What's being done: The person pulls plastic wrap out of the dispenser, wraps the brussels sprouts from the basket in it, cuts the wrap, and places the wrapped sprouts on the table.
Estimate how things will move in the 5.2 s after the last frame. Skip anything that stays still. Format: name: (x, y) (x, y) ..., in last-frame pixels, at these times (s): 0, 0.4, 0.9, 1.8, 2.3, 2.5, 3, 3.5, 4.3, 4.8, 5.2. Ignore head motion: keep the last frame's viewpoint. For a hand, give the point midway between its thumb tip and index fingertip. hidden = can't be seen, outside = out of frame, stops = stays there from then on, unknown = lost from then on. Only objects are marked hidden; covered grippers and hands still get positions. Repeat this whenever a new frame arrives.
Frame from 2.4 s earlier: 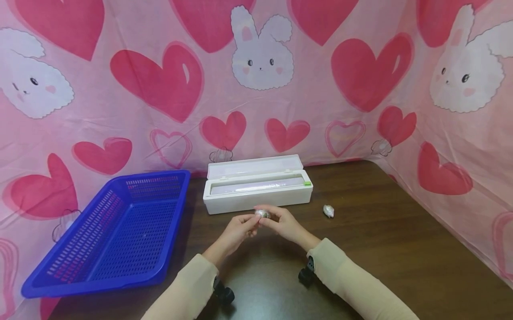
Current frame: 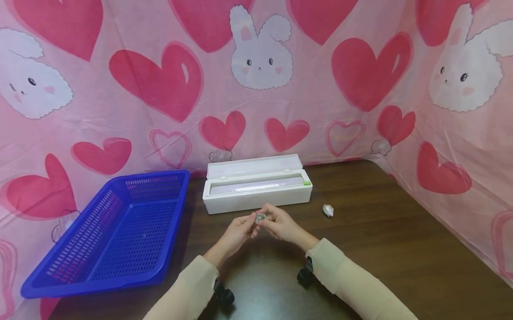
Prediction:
plastic-wrapped brussels sprout: (261, 218) (260, 214) (261, 216) (261, 215) (260, 216) (261, 217) (263, 214) (265, 213) (277, 201) (288, 198) (298, 199)
left hand: (258, 221) (259, 220) (259, 219) (262, 217) (261, 218) (262, 219) (263, 221) (265, 217) (237, 189) (227, 179) (220, 176)
right hand: (257, 221) (257, 217) (257, 219) (259, 219) (257, 216) (259, 218) (260, 217) (262, 217) (275, 203) (287, 200) (296, 200)

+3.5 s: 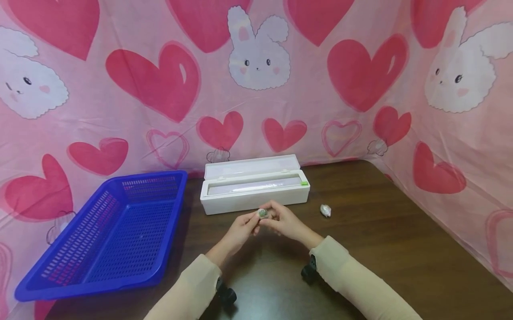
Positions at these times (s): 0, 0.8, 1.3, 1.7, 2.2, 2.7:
plastic-wrapped brussels sprout: (263, 213) (275, 201) (286, 198) (296, 199) (302, 205) hidden
left hand: (263, 218) (235, 189) (225, 179) (218, 176) (217, 174) unknown
right hand: (260, 217) (273, 203) (285, 201) (294, 201) (301, 207) unknown

